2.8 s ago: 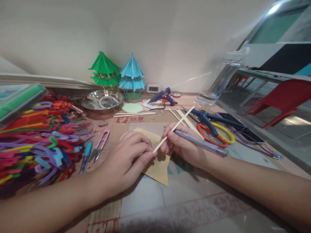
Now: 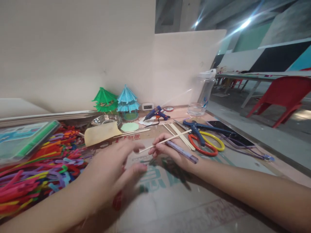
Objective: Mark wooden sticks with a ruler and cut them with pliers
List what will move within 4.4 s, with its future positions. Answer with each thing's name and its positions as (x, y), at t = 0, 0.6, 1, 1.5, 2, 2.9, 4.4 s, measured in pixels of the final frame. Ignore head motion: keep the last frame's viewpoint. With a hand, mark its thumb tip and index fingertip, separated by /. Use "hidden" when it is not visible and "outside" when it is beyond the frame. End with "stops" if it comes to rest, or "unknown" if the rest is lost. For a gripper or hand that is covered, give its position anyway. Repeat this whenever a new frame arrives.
thin wooden stick: (165, 140) (151, 144) (152, 151) (152, 152) (153, 153) (148, 160) (149, 161)
purple pen: (180, 150) (170, 155) (165, 157) (166, 157) (167, 158) (165, 166) (165, 166)
left hand: (135, 169)/(136, 155) (135, 154)/(134, 160) (131, 175)/(142, 171) (130, 172)/(142, 171) unknown
right hand: (155, 145)/(156, 146) (157, 144)/(154, 142) (153, 151)/(152, 151) (155, 150)/(154, 154) (154, 151)/(155, 154) (150, 160)/(146, 162) (151, 160)/(146, 162)

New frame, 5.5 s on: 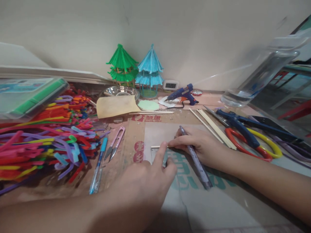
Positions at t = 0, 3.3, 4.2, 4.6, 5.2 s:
thin wooden stick: (171, 146) (184, 132) (169, 84) (171, 87) (173, 84)
purple pen: (194, 158) (239, 145) (271, 48) (246, 59) (295, 26)
left hand: (151, 179)/(166, 165) (155, 143)/(161, 138) (163, 115)/(164, 130) (166, 121)/(164, 127) (163, 130)/(149, 129)
right hand: (174, 147)/(167, 147) (202, 126)/(197, 132) unknown

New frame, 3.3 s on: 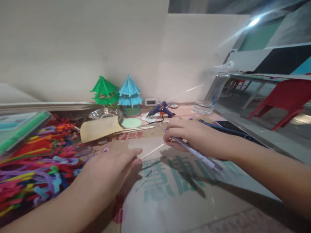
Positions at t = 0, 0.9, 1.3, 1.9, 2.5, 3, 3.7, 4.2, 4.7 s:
thin wooden stick: (158, 148) (130, 120) (134, 119) (136, 117) (136, 115) (128, 115) hidden hidden hidden
purple pen: (195, 153) (172, 100) (169, 103) (185, 86) (183, 85) (167, 78) (163, 125) (162, 144) (168, 135)
left hand: (134, 162)/(141, 156) (131, 140)/(137, 150) (135, 144)/(140, 146) (135, 151)/(128, 150) (135, 146)/(136, 142) (135, 145)/(133, 146) (84, 118)/(93, 118) (80, 138)/(80, 131) (74, 120)/(79, 125)
right hand: (169, 141)/(167, 146) (112, 94)/(122, 107) (120, 96)/(129, 108) (138, 78)/(136, 84) (138, 81)/(132, 88) (140, 77)/(135, 91) unknown

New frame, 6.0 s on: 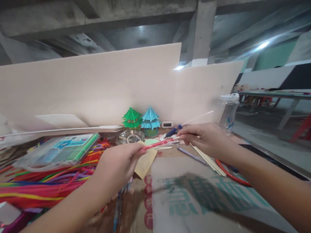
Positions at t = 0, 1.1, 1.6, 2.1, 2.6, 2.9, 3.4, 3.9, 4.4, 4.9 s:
thin wooden stick: (153, 146) (134, 147) (106, 116) (143, 144) (175, 134) (174, 142) (174, 139) (170, 142) (146, 124) (149, 127)
clear and red plastic wrapper: (160, 143) (169, 147) (187, 164) (216, 192) outside outside outside hidden hidden hidden
left hand: (143, 149)/(144, 152) (139, 137)/(147, 137) (109, 116)/(108, 117) (132, 127)/(128, 132) (156, 158)/(155, 151) (158, 163)/(159, 157) (156, 158)/(157, 155) (168, 167)/(170, 174) (155, 148)/(153, 152) (158, 153)/(153, 155)
right hand: (181, 133)/(177, 139) (168, 145)/(171, 152) unknown

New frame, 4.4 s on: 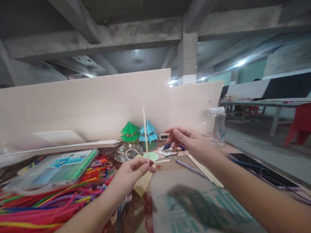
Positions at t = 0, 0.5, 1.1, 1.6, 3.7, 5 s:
thin wooden stick: (146, 140) (149, 142) (131, 185) outside outside outside
left hand: (155, 163)/(153, 167) (158, 168)/(154, 170) (112, 198)/(112, 204) (82, 204)/(89, 200) (123, 154)/(121, 151) (140, 129)/(140, 136)
right hand: (171, 131)/(164, 134) (169, 134)/(163, 135) (167, 141)/(158, 149) outside (278, 196)/(268, 201) (154, 192)/(158, 209)

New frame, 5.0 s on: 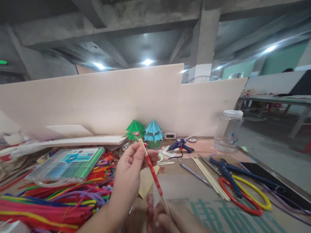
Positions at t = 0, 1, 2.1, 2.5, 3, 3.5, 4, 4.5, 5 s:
thin wooden stick: (155, 176) (190, 183) outside (217, 192) (198, 207) outside outside outside outside
thin wooden stick: hidden hidden (116, 230) (116, 230) (116, 230) outside (107, 193) (194, 157) (150, 160)
clear and red plastic wrapper: hidden hidden hidden hidden outside outside (109, 193) (133, 190) outside
left hand: (146, 144)/(145, 147) (175, 180)/(177, 189) (118, 212)/(125, 208) (195, 214)/(190, 206) (194, 225)/(185, 219) outside (99, 207)/(100, 207) (127, 208)/(129, 215) (145, 140)/(147, 147)
right hand: (158, 208)/(161, 221) (185, 176)/(171, 167) (217, 168)/(206, 165) (209, 152)/(200, 151) (183, 157)/(177, 152) (171, 202)/(173, 194) outside (250, 128)/(225, 142) (170, 197)/(169, 185)

